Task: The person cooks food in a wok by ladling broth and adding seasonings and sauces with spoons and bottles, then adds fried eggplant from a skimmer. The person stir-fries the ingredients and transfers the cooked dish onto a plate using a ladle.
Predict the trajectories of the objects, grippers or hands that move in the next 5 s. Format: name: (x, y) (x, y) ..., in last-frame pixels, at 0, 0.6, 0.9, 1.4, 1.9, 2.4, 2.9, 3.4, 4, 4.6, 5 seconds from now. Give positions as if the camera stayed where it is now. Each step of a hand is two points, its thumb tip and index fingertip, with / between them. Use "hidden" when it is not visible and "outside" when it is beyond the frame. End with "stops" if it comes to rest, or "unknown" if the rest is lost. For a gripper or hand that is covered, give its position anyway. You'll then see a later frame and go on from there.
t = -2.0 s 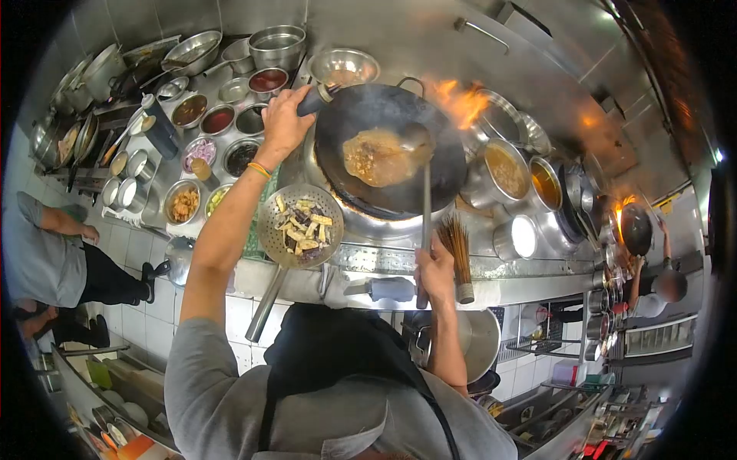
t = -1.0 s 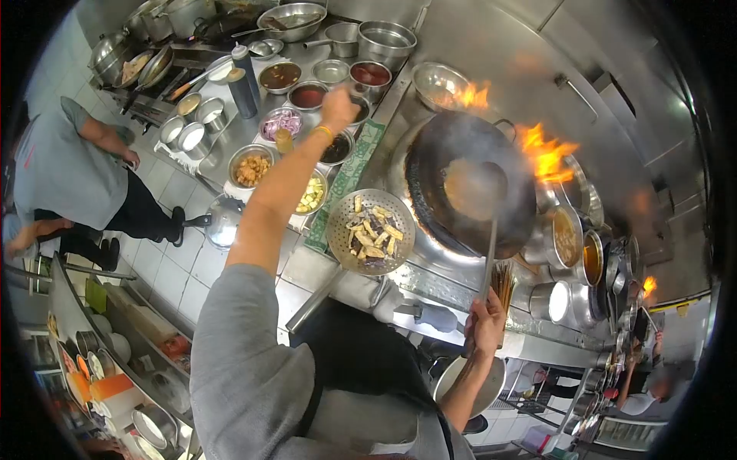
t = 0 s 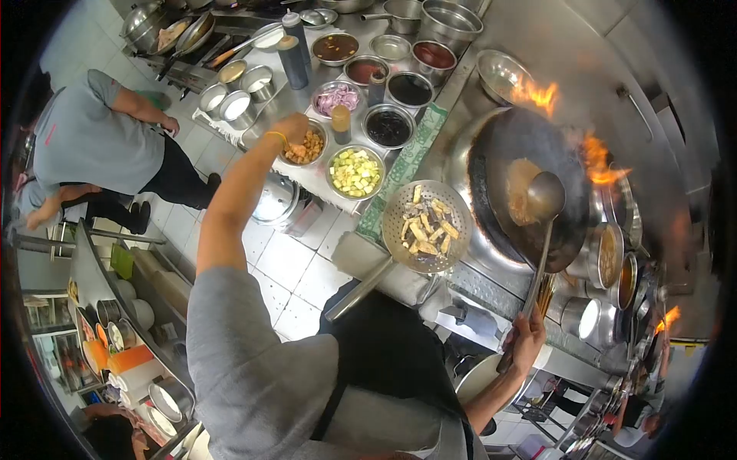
long-handled steel ladle: (545, 247) (549, 242) (549, 246) (548, 261) (581, 268) (571, 278) (553, 282) (568, 273) (549, 274) (568, 283) (568, 278)
left hand: (297, 138)/(296, 132) (312, 149)/(310, 143) (314, 139)/(312, 139) (315, 102)/(315, 103) (551, 167)/(552, 153) (538, 257)/(534, 249) (540, 277)/(531, 272) (539, 275)/(529, 269) (535, 275)/(527, 270) (537, 273)/(531, 267) (540, 277)/(535, 270)
right hand: (522, 313)/(532, 300) (521, 312)/(532, 299) (529, 306)/(527, 293) (525, 308)/(533, 292) (555, 302)/(558, 290) (548, 309)/(551, 295) (552, 315)/(543, 305) (541, 305)/(547, 292) (505, 330)/(522, 322) (529, 341)/(538, 327) (541, 339)/(548, 324)

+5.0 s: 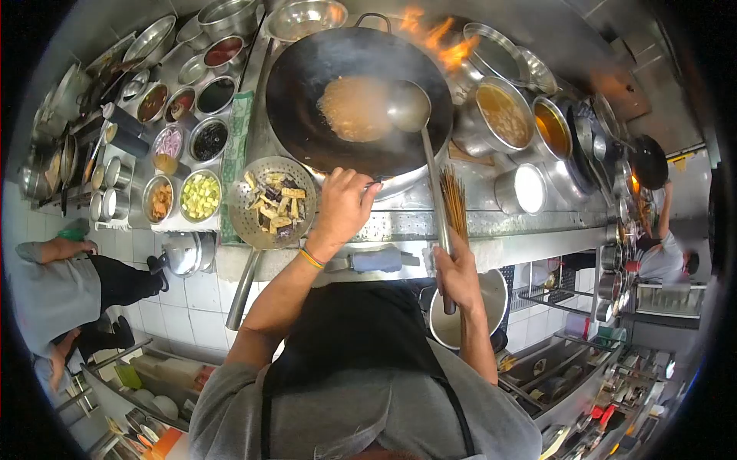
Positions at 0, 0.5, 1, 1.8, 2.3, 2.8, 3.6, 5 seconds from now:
long-handled steel ladle: (432, 167) (390, 163) (408, 13) (508, 53) (535, 20) (543, 27) (520, 20) (539, 76)
left hand: (378, 187)/(369, 183) (377, 188)/(369, 186) (374, 188)/(366, 183) (375, 187)/(369, 170) (378, 186)/(370, 166) (378, 187)/(371, 166) (374, 190)/(369, 166) (339, 215)/(325, 186)
right hand: (437, 250)/(441, 228) (441, 230)/(429, 222) (422, 64)/(430, 49) (519, 48)/(522, 52) (529, 36)/(529, 38) (533, 62)/(539, 54) (521, 51)/(524, 44) (543, 87)/(543, 90)

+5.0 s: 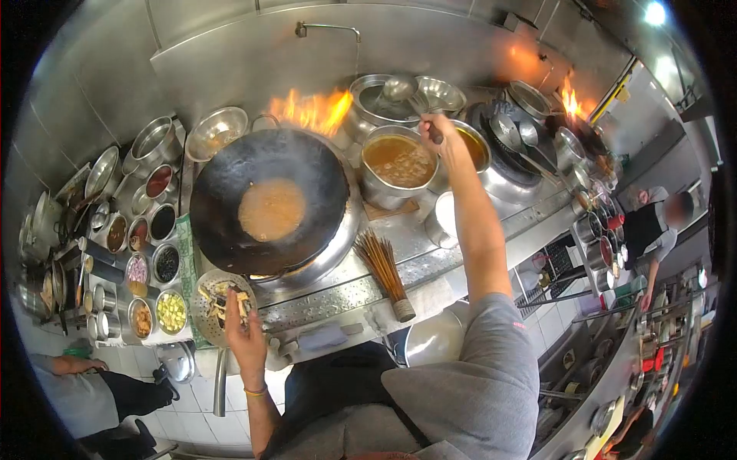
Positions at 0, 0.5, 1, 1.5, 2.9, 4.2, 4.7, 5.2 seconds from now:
long-handled steel ladle: (415, 106) (513, 126) (509, 243) (538, 237) (466, 270) (465, 261) stops
left hand: (251, 311)/(234, 291) (255, 308)/(244, 287) (268, 329)/(270, 313) (310, 333)/(316, 324) (435, 245)/(446, 230) stops
right hand: (423, 114)/(423, 117) (534, 139)/(534, 147) (528, 266)/(526, 275) (505, 313)/(514, 296) (455, 306)/(469, 296) (454, 301)/(469, 288) stops

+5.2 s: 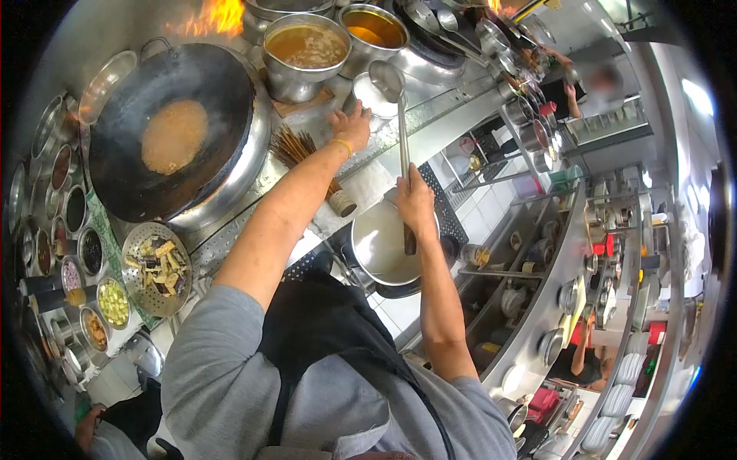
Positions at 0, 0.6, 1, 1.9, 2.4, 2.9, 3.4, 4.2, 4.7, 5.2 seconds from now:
long-handled steel ladle: (403, 136) (401, 134) (401, 134) (400, 135) (412, 130) (408, 132) (418, 129) (408, 133) (411, 125) (223, 156)
left hand: (357, 129)/(367, 110) (359, 127)/(367, 109) (359, 125)/(366, 111) (360, 126)/(367, 111) (361, 135)/(372, 113) (342, 217)/(346, 180) (282, 270)/(284, 243) (247, 280)/(247, 252) (236, 287)/(235, 259) (231, 325)/(234, 295)
right hand: (401, 179)/(413, 162) (400, 178)/(412, 163) (397, 184)/(405, 169) (395, 182)/(407, 165) (407, 176)/(418, 163) (407, 171)/(408, 163) (424, 165)/(416, 160) (413, 161)/(408, 159) (432, 167)/(426, 170) (272, 203)/(261, 178)

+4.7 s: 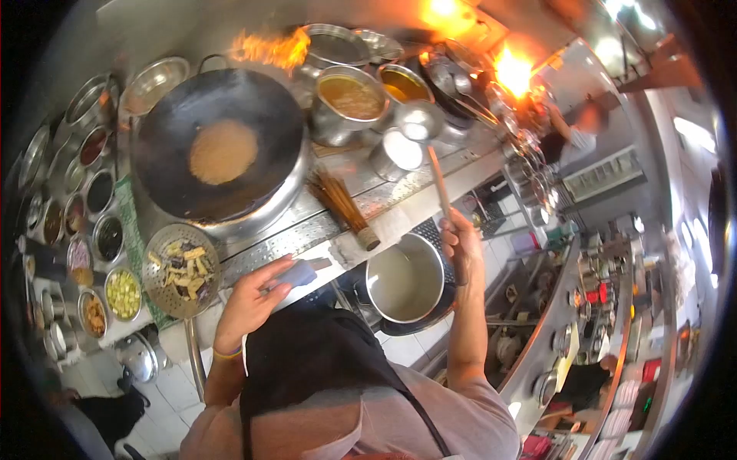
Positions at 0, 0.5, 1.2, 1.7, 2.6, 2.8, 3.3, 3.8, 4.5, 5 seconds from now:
long-handled steel ladle: (438, 175) (296, 174) (240, 187) (250, 181) (255, 177) (251, 209) (264, 169) (274, 167) (245, 187) (271, 147)
perforated steel skimmer: (182, 270) (182, 270) (182, 270) (182, 270) (182, 270) (182, 270) (182, 269) (148, 278) (161, 121) (148, 263)
fried eggplant strips: (185, 269) (185, 269) (185, 269) (185, 269) (185, 269) (185, 269) (184, 269) (147, 276) (209, 146) (209, 157)
left hand: (286, 288)/(289, 263) (280, 319)/(285, 294) (227, 317)/(227, 293) (199, 320)/(197, 299) (184, 322)/(178, 305) (182, 351)/(173, 349) (206, 366)/(212, 365) (194, 385)/(192, 374) (185, 237)/(177, 229) (191, 372)/(186, 361)
right hand: (452, 209)/(447, 212) (337, 218)/(323, 199) (284, 241)/(279, 215) (289, 232)/(283, 203) (293, 233)/(289, 202) (314, 266)/(302, 234) (294, 221)/(297, 195) (292, 238)/(292, 208) (258, 232)/(252, 222) (287, 203)/(291, 175)

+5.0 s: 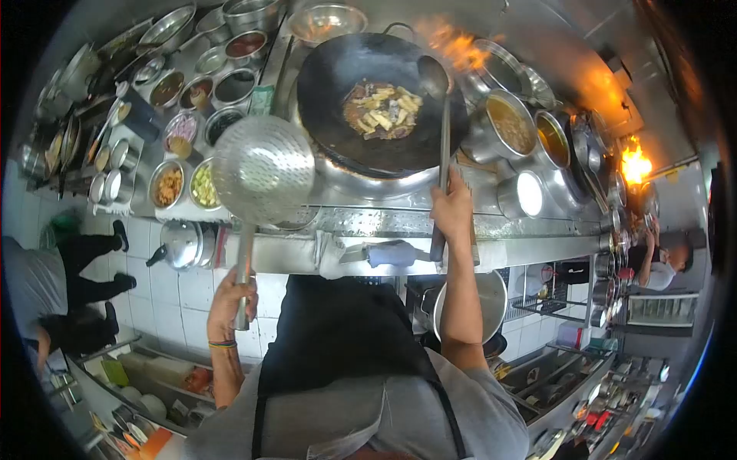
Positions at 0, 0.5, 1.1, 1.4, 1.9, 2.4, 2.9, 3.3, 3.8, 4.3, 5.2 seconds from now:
long-handled steel ladle: (444, 132) (415, 149) (440, 207) (429, 186) (440, 190) (424, 174) (443, 154) (443, 169) (424, 151) (415, 144) (422, 174)
large black wok: (382, 105) (382, 105) (378, 110) (372, 121) (374, 118) (373, 120) (376, 108) (381, 111) (381, 111) (381, 111) (387, 108)
perforated steel skimmer: (263, 169) (282, 193) stops
fried eggplant strips: (383, 110) (392, 118) (372, 127) (353, 134) (357, 127) (371, 129) (372, 122) (367, 124) (367, 124) (366, 130) (377, 115)
small white cloth: (332, 256) (332, 256) (332, 256) (332, 256) (332, 256) (332, 256) (332, 256) (329, 250) (298, 240) (329, 204) (369, 170)
left hand: (252, 286)/(252, 274) (275, 247)/(269, 244) (404, 173)/(387, 180) (408, 178)/(389, 185) (397, 186)/(383, 195) (408, 178)/(389, 187) (399, 170)/(390, 173) (345, 261)/(313, 243) (291, 238)/(295, 231) (327, 184)/(339, 187) (373, 156)/(377, 160)
right hand: (436, 188)/(448, 166) (462, 210)/(461, 181) (475, 288)/(480, 259) (475, 259)/(473, 228) (487, 280)/(491, 251) (468, 246)/(470, 217) (435, 249)/(445, 236) (426, 222)/(438, 210) (421, 196)/(422, 179) (448, 210)/(449, 182) (447, 239)/(449, 209)

